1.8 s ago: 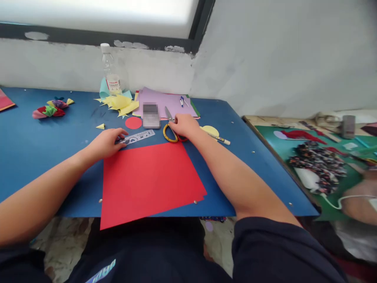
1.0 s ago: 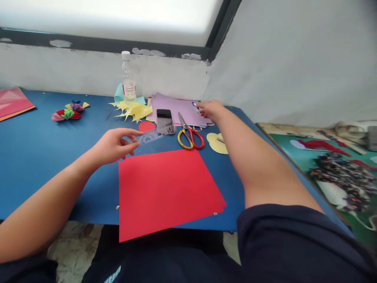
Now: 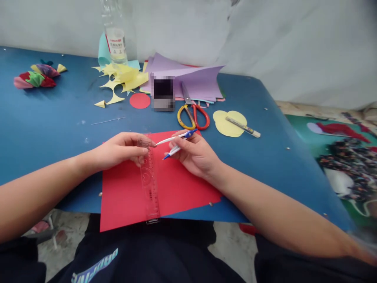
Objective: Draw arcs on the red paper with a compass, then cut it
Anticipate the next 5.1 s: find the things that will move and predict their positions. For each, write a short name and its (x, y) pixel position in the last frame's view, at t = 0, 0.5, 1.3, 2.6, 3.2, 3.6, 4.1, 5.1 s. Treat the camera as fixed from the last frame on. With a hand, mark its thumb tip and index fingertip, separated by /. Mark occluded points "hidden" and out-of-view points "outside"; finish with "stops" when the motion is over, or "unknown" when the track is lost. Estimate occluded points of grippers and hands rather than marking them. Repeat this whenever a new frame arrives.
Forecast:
clear plastic ruler: (150, 181) (150, 177) (140, 172) (142, 173) (139, 173) (139, 172) (139, 172) (132, 173)
blue and white drawing compass: (177, 143) (174, 149) (175, 151) (177, 149) (177, 149) (177, 149) (179, 143) (173, 154)
left hand: (155, 155)/(151, 150) (156, 152)/(153, 147) (154, 149)/(152, 145) (160, 151)/(151, 158) (159, 155)/(148, 160) (157, 152)/(149, 159) (155, 151)/(153, 154) (165, 158)/(151, 159)
right hand: (172, 138)/(174, 140) (168, 143)/(175, 146) (164, 147)/(175, 152) (171, 145)/(179, 150) (173, 146)/(179, 150) (174, 146)/(180, 151) (163, 152)/(171, 142) (163, 162)/(166, 153)

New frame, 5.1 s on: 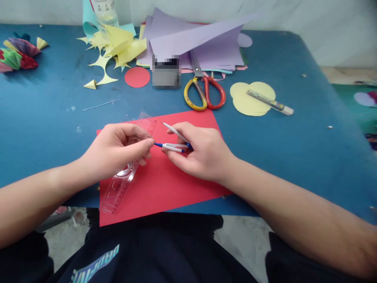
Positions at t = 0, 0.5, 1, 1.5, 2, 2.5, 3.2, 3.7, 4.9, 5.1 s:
clear plastic ruler: (127, 167) (129, 171) (129, 175) (129, 177) (129, 176) (134, 166) (135, 164) stops
blue and white drawing compass: (176, 141) (180, 145) (178, 161) (179, 161) (180, 162) (180, 163) stops
left hand: (166, 147)/(149, 148) (166, 159)/(153, 155) (164, 164)/(155, 163) (166, 164)/(155, 161) (164, 162)/(155, 163) (159, 161)/(153, 163) stops
right hand: (164, 151)/(168, 140) (158, 150)/(173, 147) (167, 143)/(160, 146) (169, 142)/(158, 144) (170, 142)/(158, 144) (169, 142)/(158, 145) (168, 142)/(160, 146) (167, 143)/(159, 146) (170, 143)/(161, 149) (169, 143)/(160, 149)

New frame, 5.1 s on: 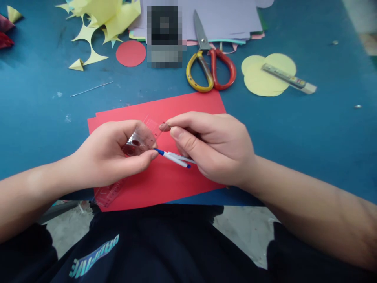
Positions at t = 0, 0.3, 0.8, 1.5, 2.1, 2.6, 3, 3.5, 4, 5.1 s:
left hand: (155, 155)/(148, 155) (154, 155)/(147, 155) (160, 150)/(151, 151) (162, 163)/(149, 153) (161, 158)/(151, 151) (160, 156)/(150, 151) (160, 159)/(150, 152) (159, 152)/(150, 151) (160, 158)/(150, 151) (156, 155)/(151, 151)

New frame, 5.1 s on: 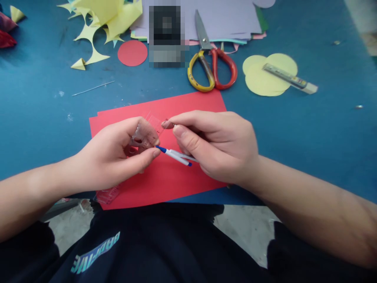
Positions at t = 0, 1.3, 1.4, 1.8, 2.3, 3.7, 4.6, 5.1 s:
clear plastic ruler: (132, 153) (95, 153) (96, 151) (95, 148) (96, 151) (98, 152) (95, 152) (99, 148)
blue and white drawing compass: (179, 154) (167, 126) (168, 127) (164, 131) (160, 115) (144, 122) (146, 125) (155, 144)
left hand: (158, 154)/(152, 149) (182, 139)/(152, 135) (181, 139)/(153, 138) (169, 132)/(143, 129) (167, 145)/(147, 122) (176, 136)/(158, 133) (176, 145)/(157, 138) (156, 135)/(146, 139)
right hand: (169, 129)/(156, 133) (155, 148)/(143, 118) (156, 146)/(144, 123) (157, 146)/(152, 121) (162, 127)/(169, 86) (156, 155)/(143, 116) (156, 158)/(142, 107) (160, 121)/(163, 123)

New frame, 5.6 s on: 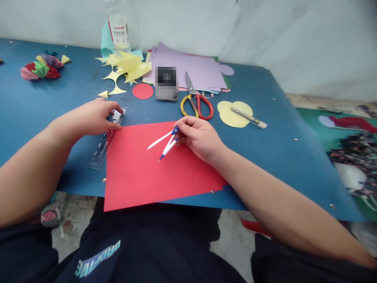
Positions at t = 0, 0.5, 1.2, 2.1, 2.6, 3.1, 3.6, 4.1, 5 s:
clear plastic ruler: (107, 139) (99, 131) (87, 118) (87, 118) (85, 112) (84, 106) (75, 68) hidden hidden
blue and white drawing compass: (167, 141) (160, 135) stops
scissors with red and yellow handles: (194, 98) (194, 98) (191, 97) (202, 81) (207, 82) stops
left hand: (121, 126)/(122, 114) (141, 118)/(137, 111) (152, 140)/(154, 135) (115, 121)/(111, 106) unknown
right hand: (174, 121)/(176, 129) (174, 125)/(176, 125) (191, 109)/(191, 101) (198, 88)/(204, 83) (153, 115)/(154, 109) (153, 116)/(154, 112) (150, 114)/(152, 109) (148, 114)/(150, 109) (159, 141)/(159, 138)

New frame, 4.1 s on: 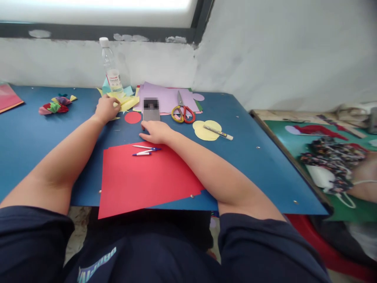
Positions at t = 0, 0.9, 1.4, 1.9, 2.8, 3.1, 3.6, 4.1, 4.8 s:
blue and white drawing compass: (146, 150) (147, 150) (172, 128) (173, 144) (179, 138) (178, 139) (176, 141) (178, 140) (184, 126)
red paper sheets: (148, 176) (148, 176) (148, 176) (152, 173) (149, 175) (149, 173) (150, 176) (149, 176) (151, 167)
left hand: (127, 106)/(120, 103) (132, 168)/(127, 141) (134, 166)/(136, 152) (135, 167)/(135, 138) (126, 155)/(131, 150) (126, 149)/(132, 148) (133, 157)/(133, 147) (133, 158)/(129, 152) (128, 148)/(128, 139)
right hand: (141, 135)/(143, 131) (150, 156)/(150, 154) (171, 135)/(172, 136) (175, 165)/(177, 147) (176, 155)/(188, 139) (177, 161)/(184, 142) (175, 163)/(181, 145) (172, 160)/(180, 143) (173, 137)/(182, 124)

